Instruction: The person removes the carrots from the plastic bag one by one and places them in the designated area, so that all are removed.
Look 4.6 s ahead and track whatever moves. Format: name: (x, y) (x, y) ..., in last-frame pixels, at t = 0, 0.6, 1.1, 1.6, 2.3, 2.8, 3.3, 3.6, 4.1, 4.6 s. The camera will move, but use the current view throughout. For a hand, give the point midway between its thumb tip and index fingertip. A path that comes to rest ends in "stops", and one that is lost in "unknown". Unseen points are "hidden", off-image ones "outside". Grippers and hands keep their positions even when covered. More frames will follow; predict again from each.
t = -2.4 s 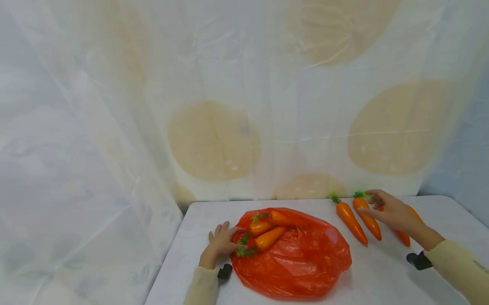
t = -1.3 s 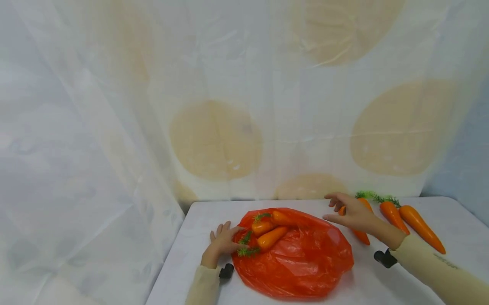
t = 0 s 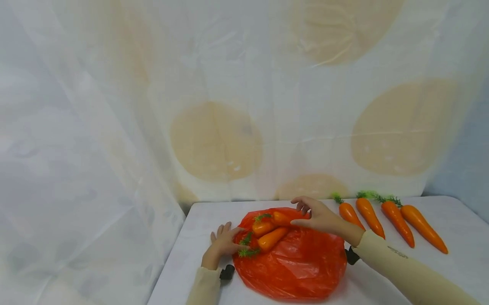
orange carrot with green top: (284, 219) (284, 219) (284, 219) (284, 219) (285, 221) (286, 223) (285, 228) (284, 228) (279, 229) (273, 234)
right hand: (291, 213) (285, 218) (285, 220) (287, 219) (285, 226) (284, 227) (282, 231) (281, 231) (272, 233) (265, 237)

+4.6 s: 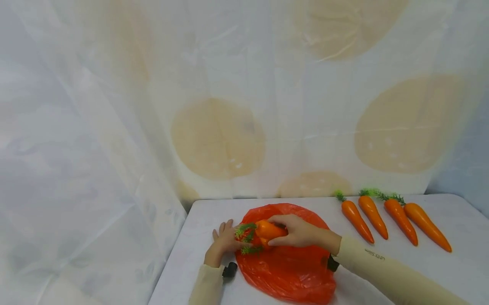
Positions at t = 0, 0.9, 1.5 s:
orange carrot with green top: (275, 231) (290, 212) hidden
right hand: (266, 234) (279, 217) unknown

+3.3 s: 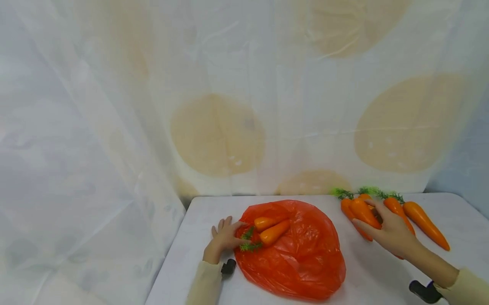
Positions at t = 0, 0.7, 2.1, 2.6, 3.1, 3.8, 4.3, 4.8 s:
orange carrot with green top: (369, 219) (389, 237) (387, 255) (386, 256) (385, 257) stops
right hand: (359, 212) (381, 226) (380, 248) (380, 249) (378, 249) (380, 234) (369, 218) (355, 216)

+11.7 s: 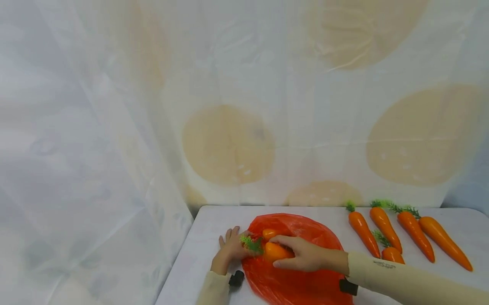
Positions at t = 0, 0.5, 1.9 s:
orange carrot with green top: (285, 254) (283, 252) (312, 231)
right hand: (272, 253) (271, 250) (299, 229)

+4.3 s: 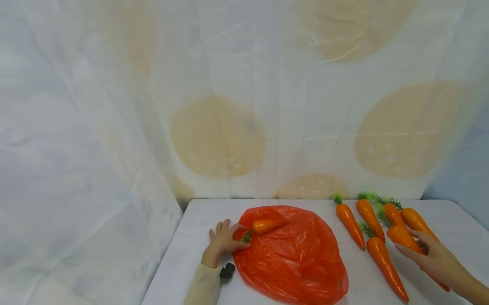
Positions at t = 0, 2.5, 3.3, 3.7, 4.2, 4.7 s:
orange carrot with green top: (411, 248) hidden (408, 264) stops

